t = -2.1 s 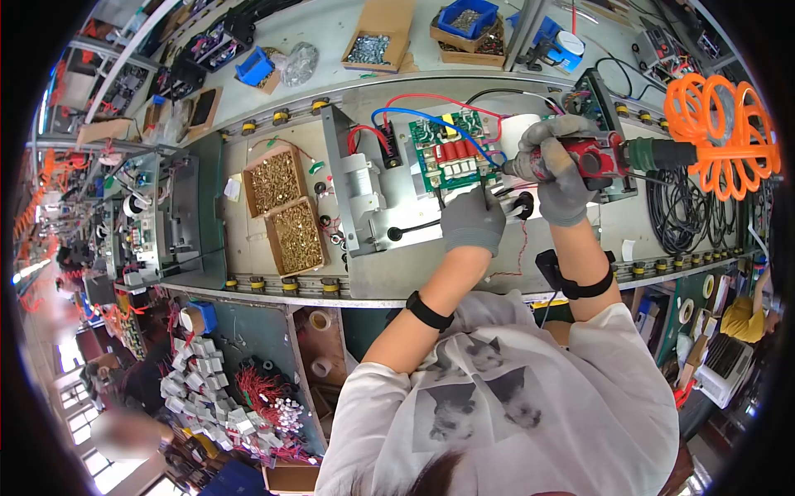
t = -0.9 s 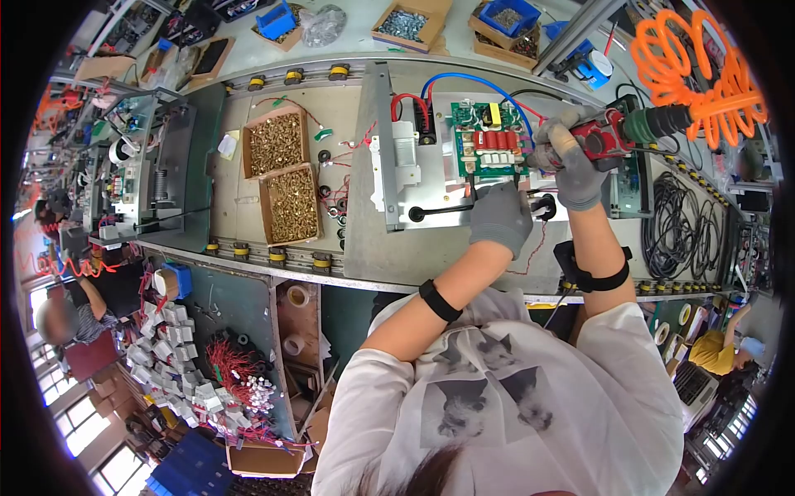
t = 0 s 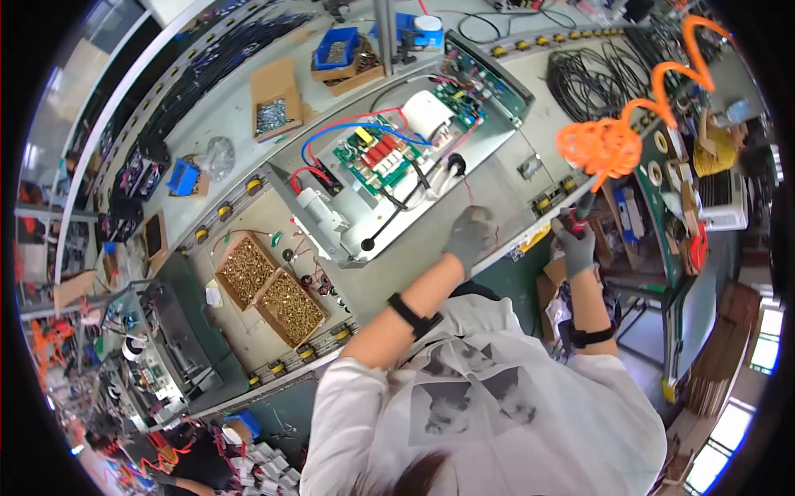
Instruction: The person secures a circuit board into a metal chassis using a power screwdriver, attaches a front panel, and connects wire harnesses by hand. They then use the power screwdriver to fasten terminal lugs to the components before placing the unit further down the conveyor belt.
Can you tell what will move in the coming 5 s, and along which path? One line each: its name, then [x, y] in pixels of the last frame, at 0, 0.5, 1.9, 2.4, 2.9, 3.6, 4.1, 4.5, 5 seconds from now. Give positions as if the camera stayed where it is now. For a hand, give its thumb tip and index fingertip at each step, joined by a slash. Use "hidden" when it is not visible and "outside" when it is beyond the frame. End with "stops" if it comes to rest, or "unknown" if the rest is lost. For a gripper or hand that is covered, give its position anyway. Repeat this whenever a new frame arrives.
red pneumatic screwdriver: [579, 217] [536, 255] hidden hidden hidden hidden hidden hidden hidden
metal chassis with circuit boards: [391, 151] [391, 151] [391, 151] [389, 147] [391, 148] [398, 156] [382, 168] [390, 176] [399, 174]
left hand: [485, 211]/[493, 216] [412, 294]/[417, 274] [338, 213]/[322, 192] [341, 212]/[303, 179] [338, 211]/[307, 180] [274, 163]/[292, 172] [434, 290]/[415, 274] [334, 269]/[322, 254] [281, 242]/[272, 231]
right hand: [556, 229]/[562, 215] [521, 262]/[529, 251] [452, 140]/[427, 125] [453, 81]/[447, 82] [450, 83]/[438, 80] [476, 167]/[496, 145] [483, 173]/[477, 166] [566, 182]/[539, 172] [527, 153]/[529, 143]

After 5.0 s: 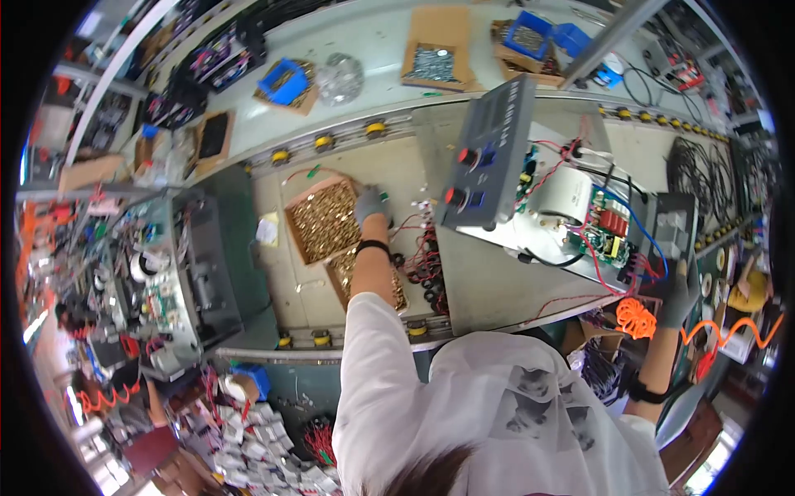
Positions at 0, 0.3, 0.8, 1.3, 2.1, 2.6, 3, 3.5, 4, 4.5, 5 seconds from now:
thin red wire harness with white connectors: [325, 170] [331, 165] [357, 347] [538, 322] [511, 208] [507, 211] [522, 215] [576, 224] [585, 293] [572, 192] [560, 179]
left hand: [381, 204]/[373, 186] [377, 203]/[375, 188] [383, 380]/[380, 372] [523, 327]/[524, 316] [504, 226]/[495, 234] [501, 227]/[491, 234] [506, 236]/[493, 238] [581, 324]/[580, 309] [579, 313]/[583, 318] [584, 272]/[582, 257] [592, 278]/[593, 254]
right hand: [682, 262]/[682, 250] [686, 254]/[687, 242] [623, 325]/[647, 294] [560, 347]/[563, 330] [525, 206]/[523, 199] [520, 210]/[516, 201] [552, 243]/[542, 209] [616, 258]/[600, 238] [608, 325]/[605, 312] [630, 260]/[622, 256] [617, 265]/[615, 257]

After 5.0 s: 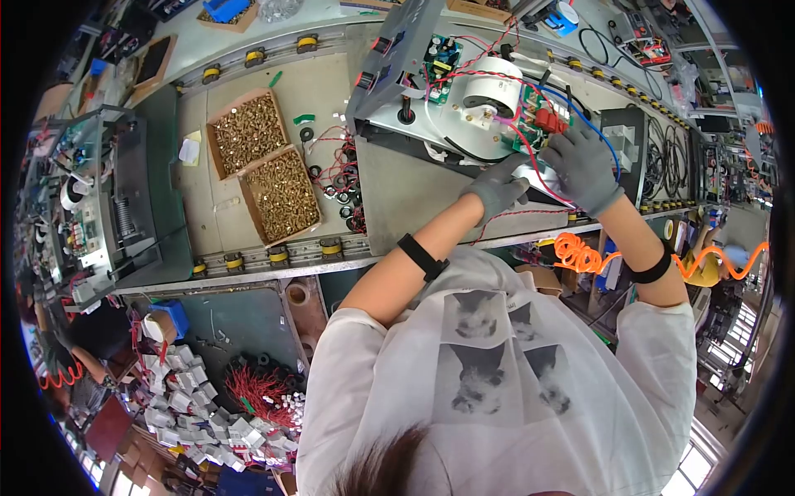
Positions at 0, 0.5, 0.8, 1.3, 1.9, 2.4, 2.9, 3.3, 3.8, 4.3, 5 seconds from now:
metal chassis with circuit boards: [499, 109] [499, 109] [510, 109] [489, 99] [519, 95] [622, 122] [677, 149] stops
metal chassis with circuit boards: [97, 205] [97, 205] [97, 205] [97, 205] [97, 205] [97, 205] [97, 205] [97, 205] [97, 205] [87, 215] [128, 186]
gray conveyor pallet: [429, 192] [429, 192] [429, 192] [429, 192] [563, 110] [553, 145] [638, 153] stops
dark green conveyor pallet: [165, 192] [165, 192] [165, 192] [165, 192] [165, 192] [165, 192] [165, 192] [165, 192] [165, 192] [169, 179] [136, 212]
left hand: [525, 185]/[526, 163] [529, 197]/[533, 167] [426, 138]/[367, 112] [380, 48]/[364, 28] [383, 204]/[367, 188] [508, 201]/[501, 185] [377, 206]/[348, 191] [199, 255]/[179, 262] [94, 296]/[100, 287] [72, 295]/[68, 289] [114, 299]/[106, 299]
right hand: [553, 164]/[551, 155] [551, 164]/[544, 155] [635, 159]/[652, 136] [589, 230]/[620, 201] [583, 241]/[593, 223] [641, 228]/[660, 196] [540, 202]/[538, 174] [408, 221]/[391, 197] [274, 242]/[261, 225] [239, 257]/[225, 244] [185, 258]/[174, 241]

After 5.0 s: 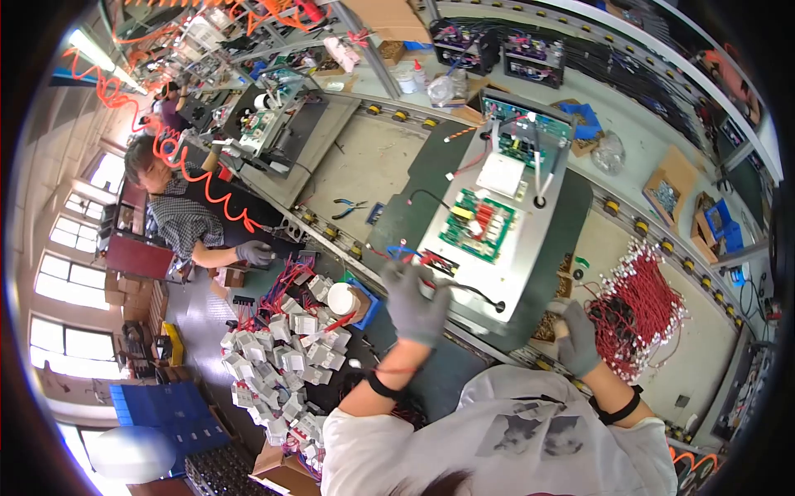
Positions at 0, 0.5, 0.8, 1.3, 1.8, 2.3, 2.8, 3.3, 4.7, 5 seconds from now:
metal chassis with circuit boards: [491, 211] [655, 310] [688, 342] [694, 354] stops
dark green conveyor pallet: [422, 211] [580, 287] [636, 302] [660, 295] stops
left hand: [441, 287]/[428, 277] [601, 438]/[630, 404] [649, 398]/[658, 390] [713, 364]/[723, 358] [684, 349]/[686, 345] [695, 347]/[692, 348] [676, 374]/[675, 376] [670, 384]/[676, 381] [688, 362]/[688, 347] [687, 365]/[685, 350]
right hand: [554, 326]/[551, 308] [693, 406]/[682, 392] [698, 430]/[701, 423] [708, 424]/[711, 414] [692, 386]/[691, 381] [689, 383]/[687, 387] [687, 381]/[686, 388] [684, 379]/[682, 387] [702, 352]/[703, 352] [699, 351]/[701, 351]

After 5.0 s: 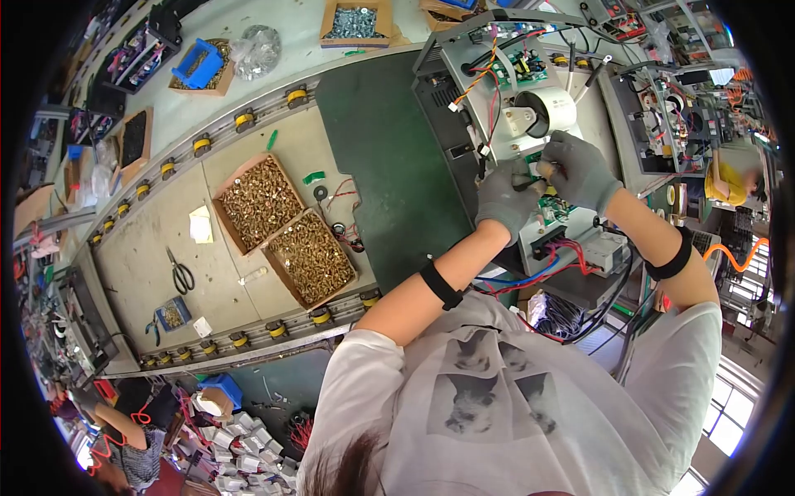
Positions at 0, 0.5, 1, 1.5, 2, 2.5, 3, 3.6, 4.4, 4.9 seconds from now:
metal chassis with circuit boards: [537, 151] [537, 151] [542, 154] [544, 156] [532, 182] [504, 186] stops
left hand: [541, 189]/[524, 168] [541, 191]/[525, 174] [472, 102]/[460, 100] [465, 125]/[457, 117] [399, 149]/[395, 134] [416, 144]/[412, 131] [417, 179]/[410, 150] [421, 175]/[418, 152] [456, 92]/[437, 101] [432, 98]/[421, 97]
right hand: [545, 166]/[549, 162] [537, 174]/[547, 175] [585, 305]/[596, 280] [592, 320]/[605, 320] [598, 244]/[588, 228] [468, 110]/[463, 100] [447, 76]/[440, 75] [447, 79]/[442, 67] [457, 94]/[451, 71] [452, 95]/[440, 85]

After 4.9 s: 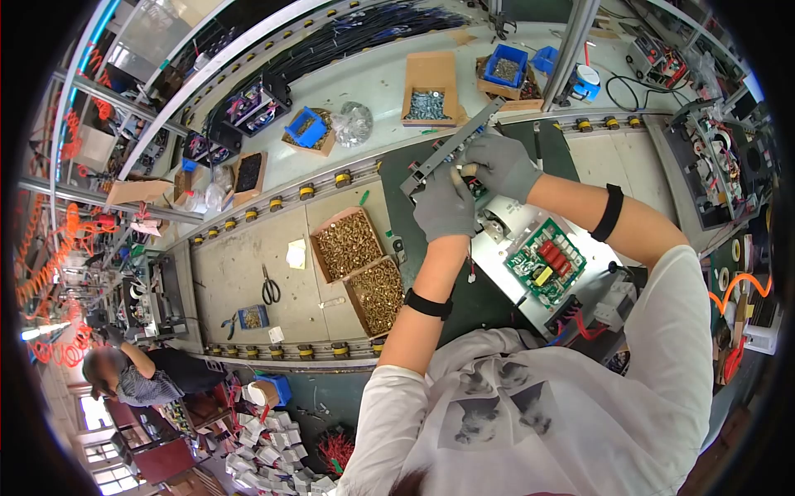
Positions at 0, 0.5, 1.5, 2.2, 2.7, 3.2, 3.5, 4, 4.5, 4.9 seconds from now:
left hand: [454, 171]/[450, 171] [455, 176]/[451, 166] [441, 164]/[432, 147] [444, 160]/[431, 149] [443, 168]/[433, 153] [441, 167]/[430, 153] [441, 168]/[434, 148] [444, 171]/[433, 150] [427, 229]/[424, 216] [427, 221]/[429, 210]
right hand: [474, 168]/[465, 161] [476, 167]/[464, 159] [469, 160]/[476, 156] [466, 156]/[474, 153] [468, 152]/[473, 146] [463, 147]/[469, 138] [482, 69]/[472, 91] [555, 102]/[531, 121] [504, 209]/[509, 204] [471, 167]/[474, 152]

